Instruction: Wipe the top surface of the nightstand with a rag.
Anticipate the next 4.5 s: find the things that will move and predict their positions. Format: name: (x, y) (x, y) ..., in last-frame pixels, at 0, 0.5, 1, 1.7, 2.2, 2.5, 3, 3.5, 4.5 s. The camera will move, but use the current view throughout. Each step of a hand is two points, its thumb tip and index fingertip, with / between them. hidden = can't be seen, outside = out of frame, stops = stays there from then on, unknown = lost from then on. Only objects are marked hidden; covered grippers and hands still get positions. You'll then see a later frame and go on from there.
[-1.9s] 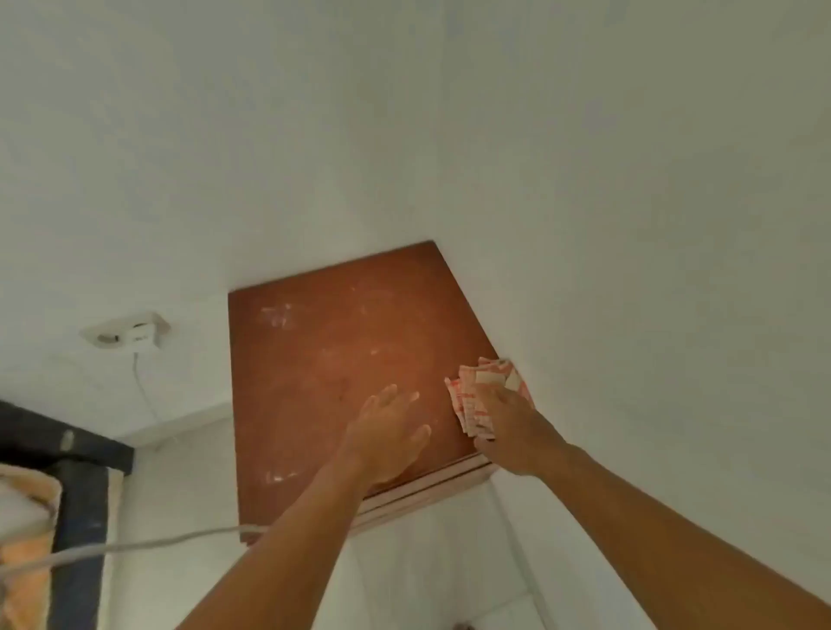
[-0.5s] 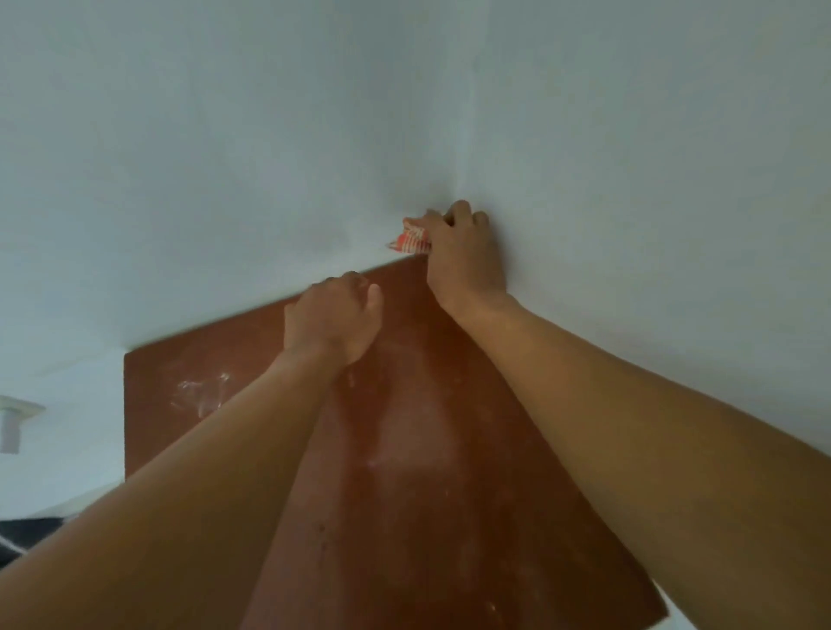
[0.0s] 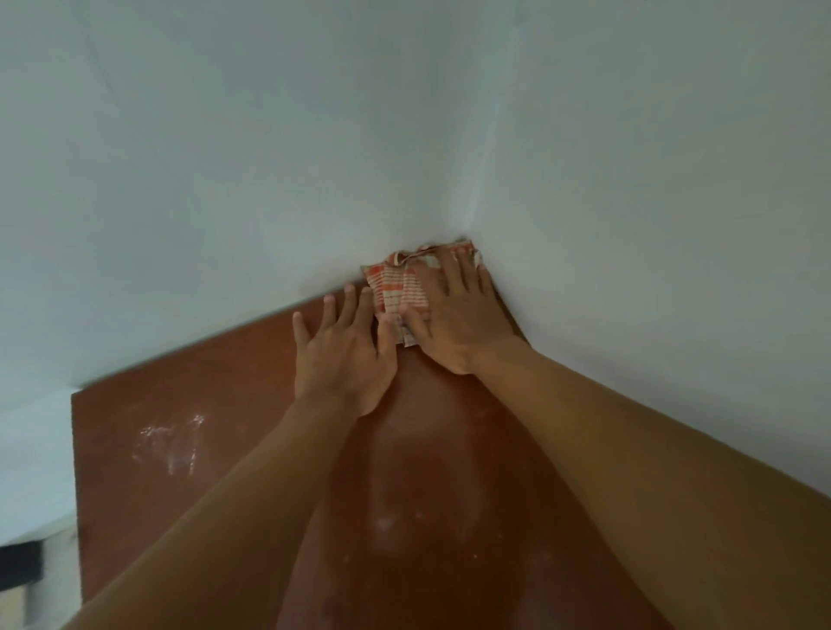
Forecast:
orange and white checked rag: (413, 283) (427, 295) (491, 397) outside outside outside (353, 315) (339, 315) (442, 505)
left hand: (385, 317)/(365, 283) (393, 316)/(364, 286) (447, 397)/(408, 355) outside/(492, 557) outside/(493, 574) (476, 565)/(427, 484) (299, 365)/(294, 338) (305, 362)/(281, 331) (391, 524)/(363, 453)
right hand: (405, 305)/(417, 254) (415, 317)/(431, 264) (475, 430)/(490, 364) outside/(638, 620) outside outside/(616, 609) (379, 336)/(358, 284) (328, 347)/(333, 297) (415, 553)/(416, 476)

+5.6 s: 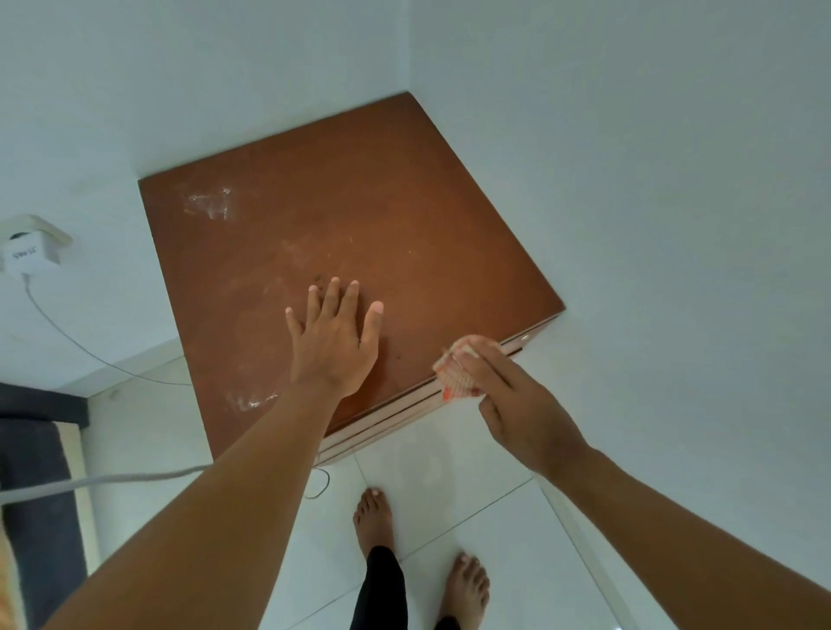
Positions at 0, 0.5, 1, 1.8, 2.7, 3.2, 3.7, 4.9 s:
orange and white checked rag: (460, 369) (292, 159) (251, 145) (263, 154) (338, 296) (398, 423) (328, 373) (195, 170)
left hand: (376, 304)/(354, 280) (256, 177)/(245, 172) (217, 156)/(222, 158) (231, 164)/(220, 158) (288, 298)/(274, 280) (271, 381)/(257, 353) (216, 344)/(204, 323) (157, 184)/(168, 171)
right hand: (488, 390)/(461, 353) (316, 179)/(295, 145) (249, 160)/(251, 145) (260, 174)/(254, 148) (333, 334)/(321, 294) (424, 455)/(387, 418) (361, 389)/(334, 349) (195, 180)/(185, 159)

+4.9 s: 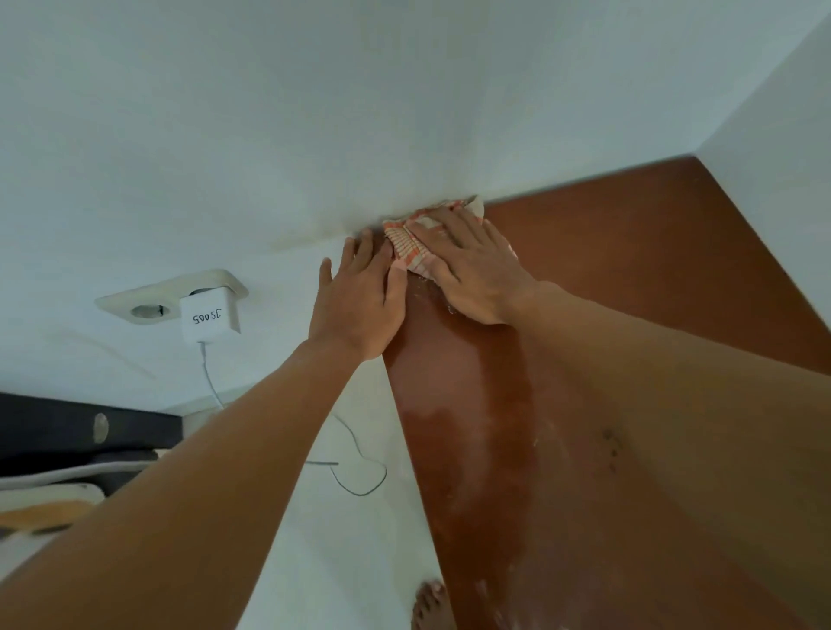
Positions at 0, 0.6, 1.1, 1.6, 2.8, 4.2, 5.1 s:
orange and white checked rag: (428, 238) (447, 268) (513, 420) outside outside (406, 246) (433, 321)
left hand: (396, 261)/(390, 232) (403, 272)/(385, 253) (463, 434)/(424, 388) (505, 622)/(452, 545) (497, 575)/(453, 504) (436, 257)/(407, 223) (463, 346)/(412, 304)
right hand: (431, 254)/(414, 219) (444, 301)/(424, 262) (516, 466)/(491, 409) outside/(585, 616) outside (491, 263)/(477, 225) (514, 320)/(485, 279)

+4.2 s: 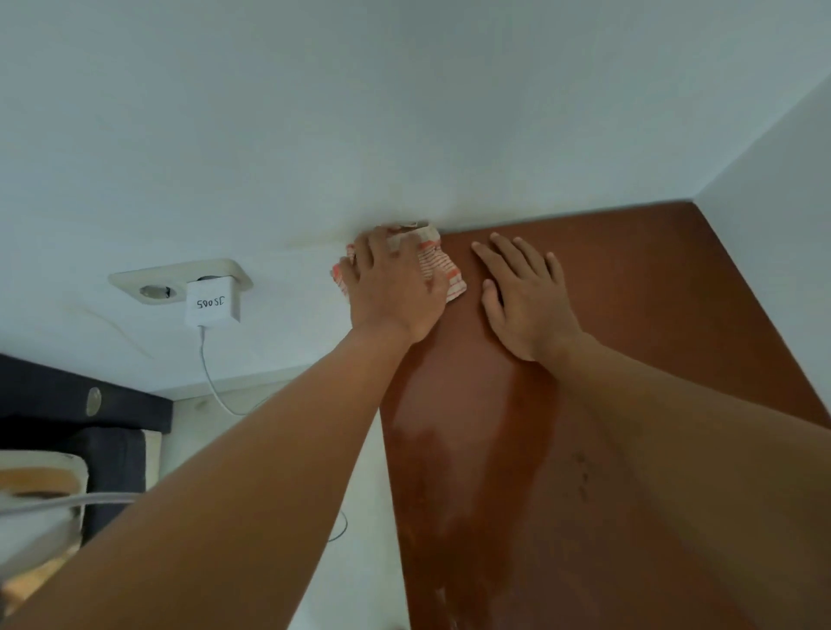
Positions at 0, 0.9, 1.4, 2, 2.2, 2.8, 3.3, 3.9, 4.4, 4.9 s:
orange and white checked rag: (410, 260) (427, 334) (461, 554) outside outside (434, 336) (394, 283) (435, 481) outside outside
left hand: (437, 273)/(414, 238) (453, 362)/(409, 315) (495, 602)/(445, 526) outside outside (435, 360)/(406, 314) (410, 307)/(369, 275) (456, 526)/(409, 463) outside outside
right hand: (489, 285)/(480, 247) (505, 341)/(482, 299) (566, 516)/(542, 458) outside/(617, 603) outside/(611, 576) (515, 386)/(491, 343) (511, 374)/(487, 335) (521, 402)/(494, 352) (604, 605)/(571, 528) outside

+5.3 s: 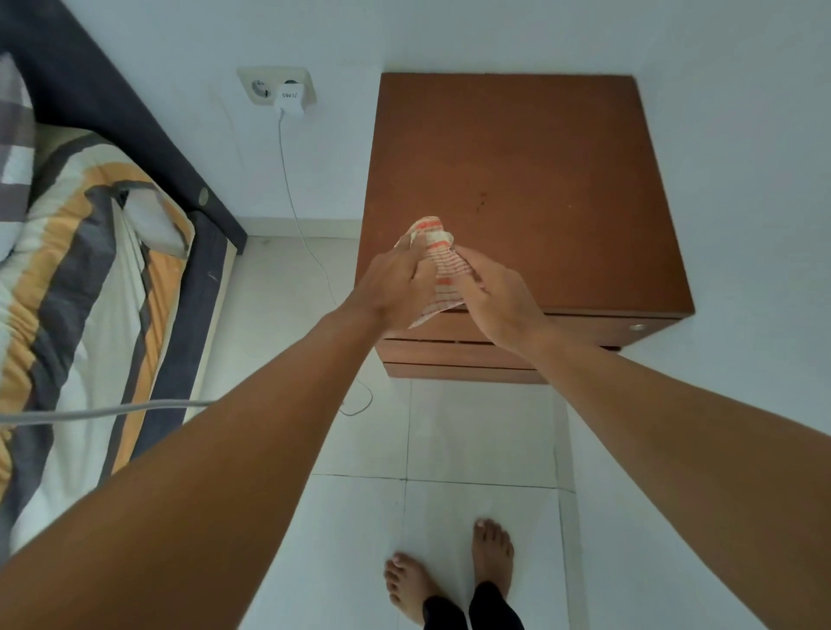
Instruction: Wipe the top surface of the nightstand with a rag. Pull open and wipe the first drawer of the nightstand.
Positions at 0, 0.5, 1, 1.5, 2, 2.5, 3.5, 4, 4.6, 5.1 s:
orange and white checked rag: (435, 266) (472, 257) (492, 349) (478, 359) (480, 357) (410, 319) (519, 332) (639, 335) (636, 337) (436, 330)
wooden drawer with lock: (526, 329) (526, 329) (526, 329) (505, 329) (510, 346) stops
left hand: (426, 248)/(440, 240) (461, 197)/(468, 186) (372, 322)/(375, 315) (398, 326)/(382, 284) (379, 308)/(378, 282) (356, 353)/(358, 321) (420, 351)/(406, 318) (429, 349)/(405, 317) (419, 349)/(410, 316) (394, 358)/(385, 318)
right hand: (454, 273)/(443, 251) (466, 265)/(481, 255) (486, 317)/(516, 356) (461, 354)/(491, 296) (465, 348)/(492, 293) (426, 313)/(420, 296) (537, 351)/(529, 322) (662, 357)/(649, 326) (641, 360)/(636, 345) (448, 359)/(438, 323)

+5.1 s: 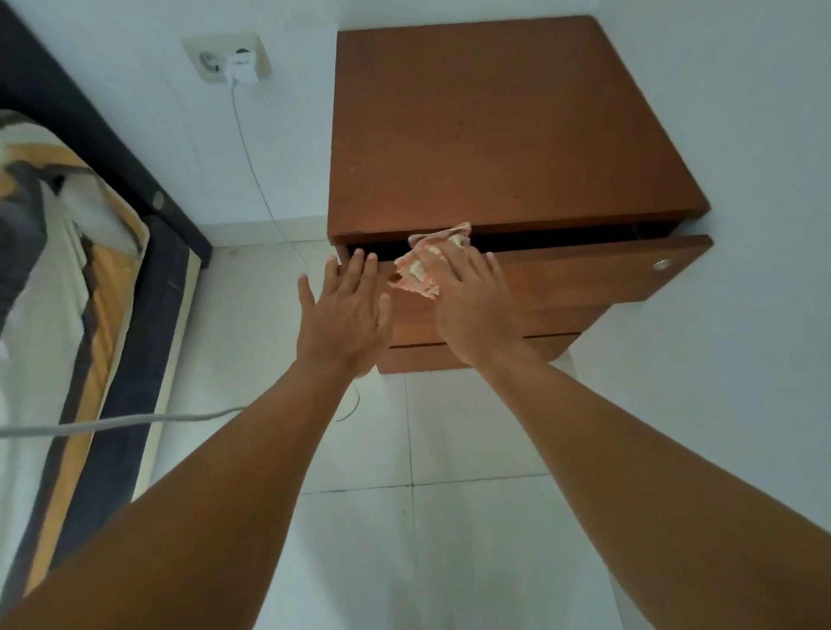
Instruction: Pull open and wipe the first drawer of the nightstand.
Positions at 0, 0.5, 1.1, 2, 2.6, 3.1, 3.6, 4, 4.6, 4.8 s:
orange and white checked rag: (428, 260) (601, 247) (563, 246) (613, 245) (488, 283) (473, 288) (621, 279) (528, 271) (647, 262) (647, 236)
left hand: (383, 293)/(368, 254) (387, 294)/(371, 260) (398, 299)/(379, 256) (397, 304)/(379, 255) (401, 304)/(379, 257) (403, 306)/(381, 261) (409, 305)/(380, 261) stops
right hand: (446, 293)/(430, 252) (598, 262)/(603, 236) (550, 273)/(560, 236) (614, 262)/(622, 230) (486, 304)/(487, 274) (464, 305)/(488, 270) (582, 294)/(641, 270) (521, 298)/(526, 266) (606, 292)/(646, 255) (631, 277)/(650, 237)

